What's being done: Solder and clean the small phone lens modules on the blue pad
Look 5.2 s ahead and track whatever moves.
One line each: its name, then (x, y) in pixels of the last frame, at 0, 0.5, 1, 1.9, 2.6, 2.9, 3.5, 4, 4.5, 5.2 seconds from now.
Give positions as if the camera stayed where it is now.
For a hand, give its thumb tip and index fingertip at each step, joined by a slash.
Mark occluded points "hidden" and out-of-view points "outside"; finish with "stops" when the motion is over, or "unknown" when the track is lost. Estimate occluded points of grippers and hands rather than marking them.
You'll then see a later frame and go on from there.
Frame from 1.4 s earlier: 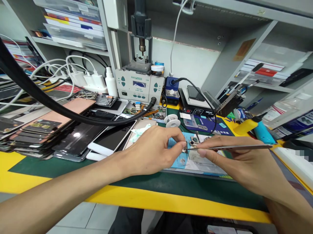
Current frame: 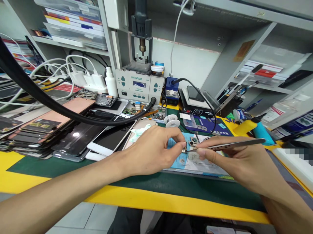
metal tweezers: (226, 146) (221, 141) (219, 141) (228, 137) (228, 134) (226, 133) (211, 138) (209, 143) stops
left hand: (184, 146)/(181, 151) (184, 145)/(182, 150) (185, 146)/(182, 151) (186, 141)/(183, 146) (187, 130)/(180, 139) (184, 121)/(173, 131) (184, 122)/(176, 131) (184, 126)/(176, 134) (186, 126)/(176, 134) (187, 124)/(178, 133)
right hand: (200, 150)/(198, 150) (197, 146)/(196, 150) (195, 147)/(193, 146) (203, 143)/(199, 140) (205, 138)/(199, 140) (208, 136)/(202, 139) (192, 139)/(192, 135) (195, 140)/(190, 140) stops

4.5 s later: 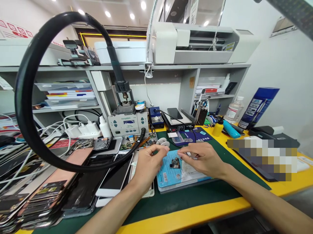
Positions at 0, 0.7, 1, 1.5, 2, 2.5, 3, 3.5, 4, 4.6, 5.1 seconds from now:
left hand: (170, 147)/(167, 155) (170, 146)/(168, 154) (172, 146)/(170, 154) (175, 151)/(174, 159) stops

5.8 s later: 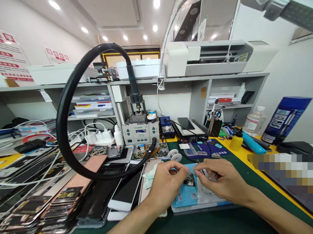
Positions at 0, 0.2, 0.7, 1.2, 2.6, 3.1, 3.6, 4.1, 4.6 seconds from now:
metal tweezers: (205, 173) (206, 172) (206, 172) (204, 158) (194, 158) (193, 157) stops
left hand: (189, 166)/(186, 176) (190, 167)/(186, 177) (189, 166)/(186, 176) (190, 165)/(187, 175) (188, 160)/(186, 172) (187, 160)/(184, 171) (187, 160)/(185, 170) (189, 163)/(188, 170) (190, 165)/(190, 175)
right hand: (199, 172)/(195, 172) (199, 171)/(196, 172) (201, 172)/(196, 173) (201, 166)/(196, 162) (200, 165)/(199, 176) (198, 166)/(187, 161) (196, 168)/(186, 161) (197, 164)/(187, 159) (197, 165)/(187, 161)

